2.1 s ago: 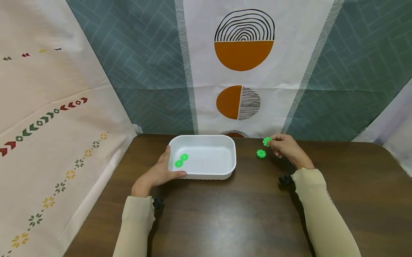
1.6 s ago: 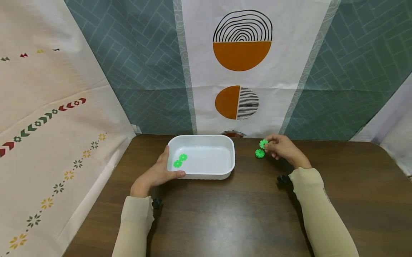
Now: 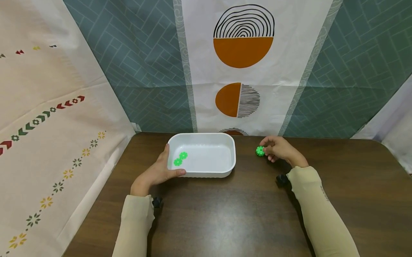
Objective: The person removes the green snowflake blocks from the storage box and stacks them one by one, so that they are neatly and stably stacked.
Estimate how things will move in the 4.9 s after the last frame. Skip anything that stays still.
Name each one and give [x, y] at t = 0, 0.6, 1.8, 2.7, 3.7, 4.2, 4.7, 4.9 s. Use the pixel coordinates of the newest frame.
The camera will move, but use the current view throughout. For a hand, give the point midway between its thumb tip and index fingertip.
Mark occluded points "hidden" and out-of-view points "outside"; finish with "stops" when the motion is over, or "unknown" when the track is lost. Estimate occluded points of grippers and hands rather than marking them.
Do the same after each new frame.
right hand: [261, 148] [260, 148] [263, 145] [257, 138] [209, 128] [193, 134] [184, 146] [184, 150]

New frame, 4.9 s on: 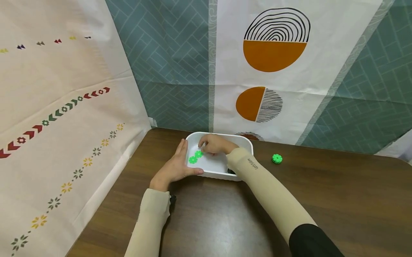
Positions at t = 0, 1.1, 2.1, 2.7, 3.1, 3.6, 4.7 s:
green snowflake block: [199, 153] [206, 142] [248, 142] [275, 139] [281, 143] [281, 154] [280, 157]
right hand: [198, 149] [206, 142] [245, 141] [272, 140] [279, 142] [280, 152] [279, 155]

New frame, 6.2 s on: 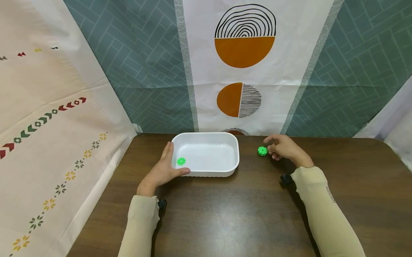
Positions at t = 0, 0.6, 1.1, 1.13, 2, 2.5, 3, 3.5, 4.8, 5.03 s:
green snowflake block: [181, 161] [181, 161] [181, 161] [181, 161] [181, 161] [183, 159] [191, 143] [206, 132] [257, 134] [263, 137]
right hand: [265, 146] [239, 142] [207, 138] [206, 139] [182, 160] [184, 160] [191, 147] [205, 136] [256, 134] [262, 136]

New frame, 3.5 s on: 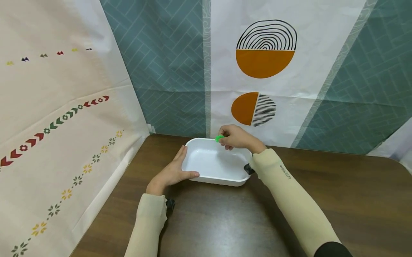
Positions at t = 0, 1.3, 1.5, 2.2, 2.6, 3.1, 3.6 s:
green snowflake block: [220, 138] [270, 144] [275, 147] [274, 157] stops
right hand: [218, 141] [268, 143] [274, 146] [274, 155] [274, 156] stops

